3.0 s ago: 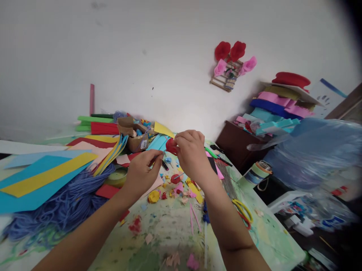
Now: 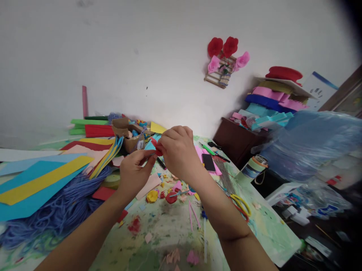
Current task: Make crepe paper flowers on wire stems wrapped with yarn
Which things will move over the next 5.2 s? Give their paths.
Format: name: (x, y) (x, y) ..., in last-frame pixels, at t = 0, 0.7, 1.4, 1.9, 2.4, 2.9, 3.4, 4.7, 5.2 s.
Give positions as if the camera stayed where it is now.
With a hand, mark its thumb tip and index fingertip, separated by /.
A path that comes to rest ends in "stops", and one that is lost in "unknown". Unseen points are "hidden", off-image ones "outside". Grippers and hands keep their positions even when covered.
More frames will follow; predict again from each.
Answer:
yarn-wrapped wire with paper flowers: (181, 187) (191, 174) (198, 165) (207, 162) (200, 152) (194, 142) (209, 144) (217, 148) (212, 145)
red crepe paper flower: (157, 148) (153, 144) (150, 142) (157, 146) (159, 145) (161, 145) (166, 144) (183, 155) (189, 154)
right hand: (163, 144)/(160, 150) (222, 151)/(214, 156) (206, 150)/(202, 154) (243, 158)/(238, 160) (158, 186)/(153, 189) (161, 169)/(158, 170) (162, 165)/(160, 159) (188, 152)/(185, 154) (193, 151)/(191, 153)

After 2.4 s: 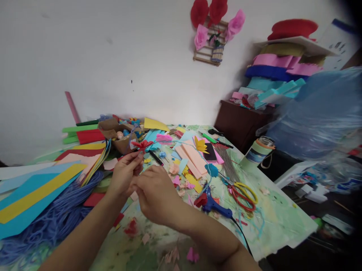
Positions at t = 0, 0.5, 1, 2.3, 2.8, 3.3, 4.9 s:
yarn-wrapped wire with paper flowers: (189, 144) (181, 134) (198, 134) (207, 137) (202, 134) (204, 134) hidden
red crepe paper flower: (138, 144) (140, 143) (145, 142) (168, 151) (175, 148) (168, 144) hidden
right hand: (138, 191)/(133, 194) (147, 169)/(144, 171) (144, 166)/(142, 160) (173, 146)/(171, 150) (178, 144)/(177, 147) (174, 145)/(171, 146) (185, 176)/(182, 180)

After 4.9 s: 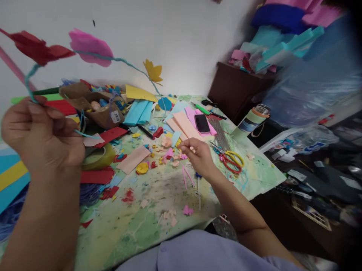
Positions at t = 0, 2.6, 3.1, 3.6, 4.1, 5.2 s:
yarn-wrapped wire with paper flowers: hidden (157, 93) (150, 96) (157, 97) (164, 98) (163, 93)
red crepe paper flower: hidden (104, 78) (108, 78) (107, 79) (106, 80) (65, 65)
peach crepe paper flower: (166, 141) (103, 111) (93, 109) (86, 112) (70, 111) (26, 102)
right hand: (179, 147)/(176, 152) (87, 91)/(107, 102) (91, 97)/(101, 106) (92, 101)/(98, 108) (76, 105)/(84, 114) unknown

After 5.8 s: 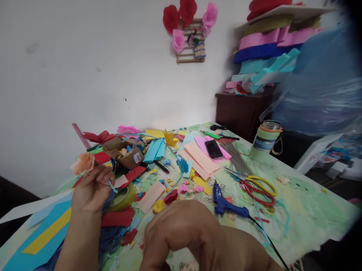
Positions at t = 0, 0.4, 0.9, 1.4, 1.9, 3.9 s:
yarn-wrapped wire with paper flowers: (169, 139) (165, 137) (156, 136) (152, 154) (156, 159) (150, 130)
red crepe paper flower: (99, 138) (98, 138) (87, 139) (78, 154) (86, 157) (88, 138)
peach crepe paper flower: (83, 163) (82, 163) (74, 164) (66, 173) (70, 175) (72, 164)
blue hot glue gun: (224, 204) (224, 204) (224, 204) (224, 204) hidden (225, 242)
left hand: (102, 169)/(94, 163) (102, 168)/(91, 165) (98, 169)/(86, 165) (92, 173)/(77, 172) (92, 170)/(77, 173) (94, 172)/(82, 168)

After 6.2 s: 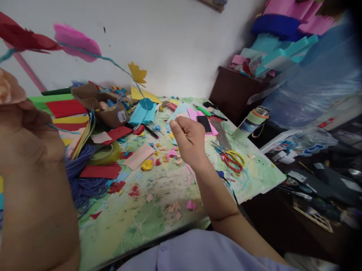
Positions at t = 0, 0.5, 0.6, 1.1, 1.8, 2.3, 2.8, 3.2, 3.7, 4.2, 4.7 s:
yarn-wrapped wire with paper flowers: hidden (169, 105) (166, 103) (174, 98) (156, 81) (150, 79) (164, 90) (160, 93) (180, 101) (191, 105) (188, 107)
red crepe paper flower: hidden (118, 79) (119, 80) (111, 76) (70, 62) (80, 68) (107, 77) (133, 82) (194, 113) (200, 119) (196, 118)
peach crepe paper flower: hidden (81, 104) (84, 105) (114, 123) (164, 165) stops
blue hot glue gun: (221, 175) (221, 175) (221, 175) (221, 175) (221, 175) (213, 159) (210, 160) (226, 151) (312, 134) (286, 134) (257, 134)
right hand: (169, 121)/(176, 138) (78, 103)/(108, 126) (83, 102)/(109, 122) (124, 123)/(131, 132) (172, 165)/(170, 166) (207, 161)/(201, 158) (211, 172)/(206, 165) (215, 163)/(214, 157) (221, 174)/(209, 165) (210, 163)/(202, 163) (205, 160)/(199, 163)

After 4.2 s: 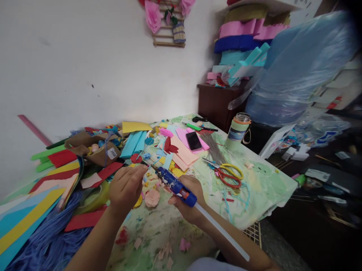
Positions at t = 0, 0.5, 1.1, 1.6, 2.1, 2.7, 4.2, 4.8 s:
yarn-wrapped wire with paper flowers: (157, 137) (156, 138) (164, 141) (136, 134) (130, 138) (137, 137) (111, 140) (133, 136)
red crepe paper flower: (170, 147) (167, 146) (128, 131) (92, 126) (86, 126) (126, 134) (119, 139) (122, 134)
peach crepe paper flower: (152, 198) (152, 198) (152, 198) (152, 198) (151, 198) (113, 156) (108, 155) (102, 160)
blue hot glue gun: (176, 187) (171, 184) (184, 175) (188, 178) (180, 187) stops
left hand: (144, 172)/(149, 169) (143, 171)/(147, 168) (106, 156)/(101, 156) (78, 159)/(69, 156) (72, 161)/(63, 157) (101, 162)/(103, 158) (100, 168)/(109, 161) (98, 163)/(100, 156)
right hand: (169, 202)/(176, 195) (166, 198)/(174, 195) (189, 179)/(190, 179) (195, 179)/(193, 176) (153, 195)/(153, 194) (121, 150)/(127, 155) (114, 151)/(121, 155) (103, 153)/(107, 156)

